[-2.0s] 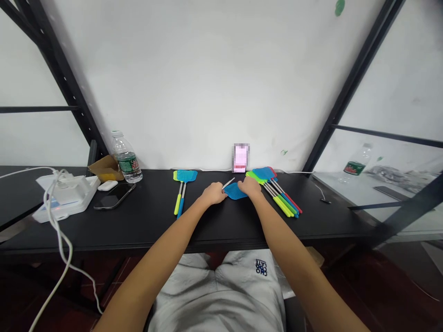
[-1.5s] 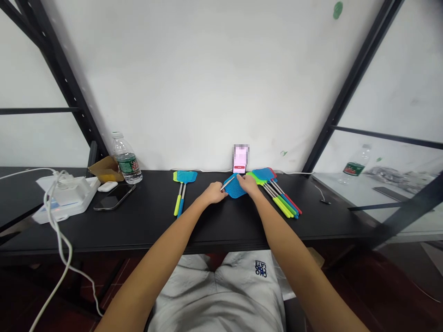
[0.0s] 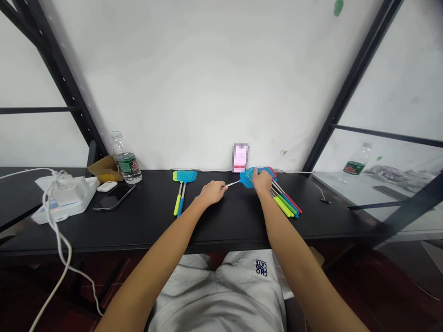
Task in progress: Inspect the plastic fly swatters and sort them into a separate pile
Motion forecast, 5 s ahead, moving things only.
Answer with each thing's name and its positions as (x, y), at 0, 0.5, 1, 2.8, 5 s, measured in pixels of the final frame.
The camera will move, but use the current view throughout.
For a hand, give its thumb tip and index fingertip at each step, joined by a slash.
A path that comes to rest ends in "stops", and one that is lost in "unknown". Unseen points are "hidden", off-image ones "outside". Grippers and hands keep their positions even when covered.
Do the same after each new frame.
blue fly swatter: (246, 179) (245, 178) (244, 178) (242, 165) (253, 162)

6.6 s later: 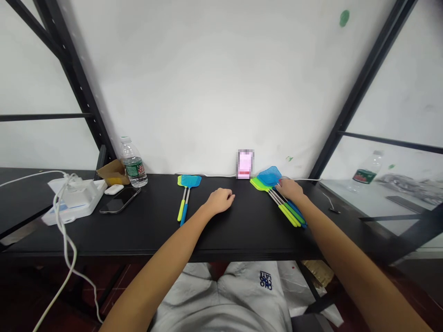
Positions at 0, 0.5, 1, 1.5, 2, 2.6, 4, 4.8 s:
blue fly swatter: (190, 184) (190, 184) (195, 179) (206, 182) (223, 178) (243, 187) (245, 190) (250, 187)
left hand: (234, 196)/(230, 201) (213, 186)/(211, 183) (199, 189)/(192, 184) (206, 193)/(202, 190) (220, 187)/(220, 189) (237, 199)/(232, 199) (243, 200)/(238, 204) (245, 197)/(239, 201)
right hand: (277, 185)/(280, 185) (261, 181)/(263, 184) (234, 191)/(235, 195) (238, 189)/(238, 196) (238, 184)/(239, 193) (253, 174)/(250, 179) (254, 175)/(252, 184) (266, 171)/(258, 177)

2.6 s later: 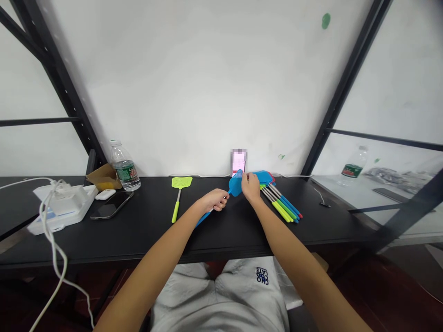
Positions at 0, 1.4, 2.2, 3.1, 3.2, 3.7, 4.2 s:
blue fly swatter: (235, 186) (237, 189) (241, 185) (247, 185) (248, 186) (235, 196) (204, 220)
left hand: (230, 198)/(225, 198) (235, 199)/(231, 203) (238, 196)/(231, 200) (233, 197)/(228, 202) (231, 195)/(227, 199) (228, 186)/(225, 194) (222, 177)/(225, 189)
right hand: (245, 173)/(243, 178) (246, 174)/(245, 183) (257, 170)/(250, 176) unknown

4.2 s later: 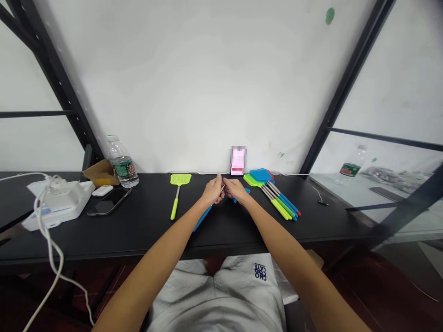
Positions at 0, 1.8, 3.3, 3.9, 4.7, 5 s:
blue fly swatter: (204, 217) (237, 194) stops
left hand: (221, 174)/(225, 186) (223, 185)/(222, 189) (226, 191)/(223, 194) (230, 195)/(225, 198) (231, 196)/(226, 199) (231, 191)/(226, 196)
right hand: (223, 178)/(227, 188) (248, 169)/(247, 179) (246, 175)/(247, 177) (244, 169)/(242, 178) (240, 170)/(240, 179) (231, 175)/(233, 184)

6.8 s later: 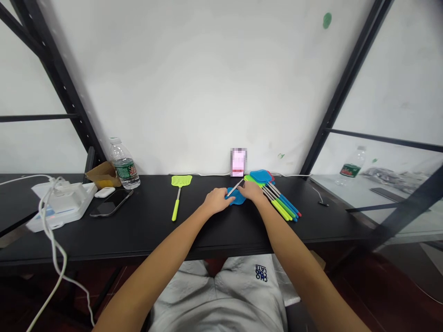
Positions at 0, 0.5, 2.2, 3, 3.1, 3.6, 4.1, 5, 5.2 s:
blue fly swatter: (236, 196) (235, 196) (231, 190) (253, 168) (252, 168) (253, 168) (254, 166) (248, 166) (248, 166)
left hand: (233, 198)/(227, 199) (231, 201)/(224, 200) (232, 190)/(225, 193) (231, 188)/(228, 195) (232, 189)/(228, 196) (229, 188)/(230, 195) stops

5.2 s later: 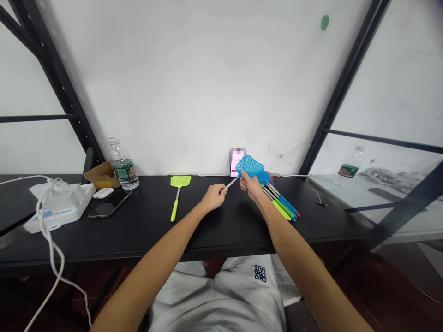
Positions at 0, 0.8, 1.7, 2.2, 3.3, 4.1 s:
blue fly swatter: (247, 167) (252, 168) (252, 165) (252, 164) (250, 165) (261, 160)
right hand: (241, 170)/(242, 181) (240, 170)/(243, 180) (238, 174)/(239, 178) (240, 176)/(238, 177) (238, 177)/(237, 178) (258, 166)/(261, 175)

